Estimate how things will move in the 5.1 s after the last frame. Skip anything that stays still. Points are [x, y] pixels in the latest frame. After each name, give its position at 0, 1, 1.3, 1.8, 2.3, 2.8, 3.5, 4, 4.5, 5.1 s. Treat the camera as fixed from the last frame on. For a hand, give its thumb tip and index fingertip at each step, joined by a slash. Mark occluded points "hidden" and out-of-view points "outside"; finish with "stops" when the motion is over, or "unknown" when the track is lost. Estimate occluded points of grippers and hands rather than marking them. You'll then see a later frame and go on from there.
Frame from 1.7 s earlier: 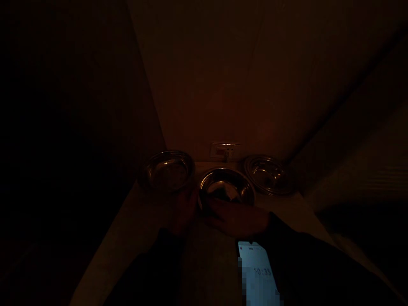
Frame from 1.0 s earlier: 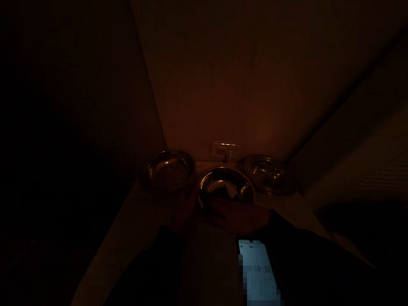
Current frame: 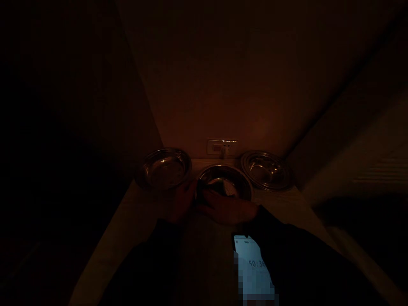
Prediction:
left hand: [198, 180]/[201, 185] [197, 180]/[202, 181] [197, 179]/[201, 180] [196, 179]/[201, 179] [198, 180]/[201, 183] [196, 179]/[201, 179] [197, 179]/[201, 182] [197, 185]/[198, 178] stops
right hand: [197, 206]/[195, 193] [198, 210]/[193, 198] [195, 205]/[191, 193] [202, 216]/[199, 208] [195, 203]/[192, 194] [202, 217]/[198, 207] [197, 208]/[192, 198] [197, 209]/[195, 198] [196, 204]/[194, 194] [206, 218]/[197, 205]

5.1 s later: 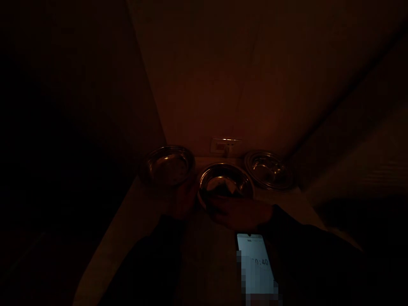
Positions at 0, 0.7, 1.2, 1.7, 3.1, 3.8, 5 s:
dark wiping cloth: [218, 195] [216, 186] [217, 193] [215, 185] [213, 190] [213, 182] [214, 197]
right hand: [210, 215]/[201, 203] [201, 202]/[196, 195] [207, 212]/[201, 203] [201, 204]/[196, 194] [205, 211]/[199, 202] [200, 195]/[195, 193] [204, 219]/[197, 210]

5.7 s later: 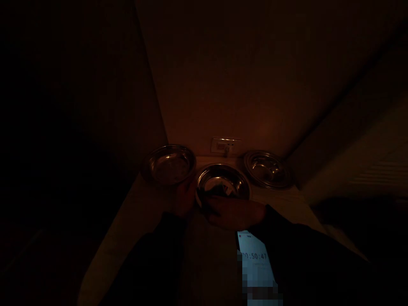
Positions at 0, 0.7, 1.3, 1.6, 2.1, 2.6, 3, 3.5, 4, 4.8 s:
right hand: [206, 217]/[200, 208] [204, 213]/[198, 204] [201, 210]/[198, 200] [205, 215]/[201, 206] [204, 213]/[198, 204] [212, 220]/[205, 211] [202, 213]/[198, 204] [199, 206]/[197, 197] [209, 223]/[202, 212] [209, 225]/[198, 209]

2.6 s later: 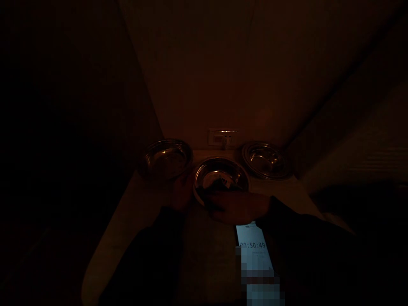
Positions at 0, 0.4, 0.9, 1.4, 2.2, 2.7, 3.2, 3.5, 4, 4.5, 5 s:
dark wiping cloth: [214, 190] [211, 184] [211, 181] [213, 191] [213, 192] [210, 186] [214, 192] [210, 187] [214, 192] [209, 186] [215, 192]
right hand: [209, 214]/[203, 205] [200, 207]/[196, 198] [195, 200]/[194, 191] [206, 216]/[199, 206] [206, 218]/[196, 203] [195, 208]/[192, 198] [208, 222]/[202, 211] [200, 214]/[193, 202] [210, 220]/[203, 210] [198, 211]/[193, 201] [213, 220]/[207, 212]

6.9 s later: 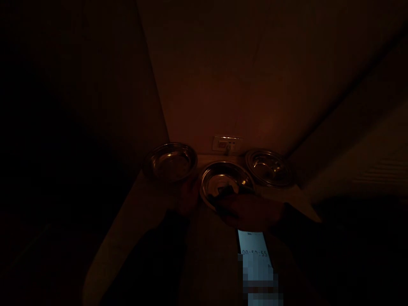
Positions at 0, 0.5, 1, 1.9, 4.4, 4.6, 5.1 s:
dark wiping cloth: [224, 196] [217, 187] [223, 195] [224, 195] [218, 190] [217, 186] [218, 189]
right hand: [223, 220]/[217, 213] [202, 204]/[195, 194] [218, 216]/[213, 211] [220, 216]/[212, 208] [206, 206]/[198, 202] [202, 200]/[195, 194] [211, 202]/[203, 204]

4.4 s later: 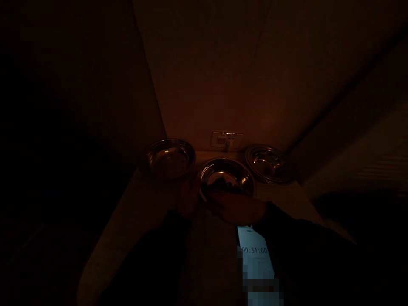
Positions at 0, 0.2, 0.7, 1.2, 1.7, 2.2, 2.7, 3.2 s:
dark wiping cloth: [217, 187] [216, 183] [217, 186] [223, 192] [220, 189] [218, 189] [224, 195] [224, 192]
right hand: [205, 204]/[197, 199] [200, 197]/[194, 191] [210, 199]/[201, 201] [214, 209]/[209, 205] [211, 209]/[208, 208] [208, 208]/[201, 207] [217, 220]/[214, 214] [210, 212]/[208, 206]

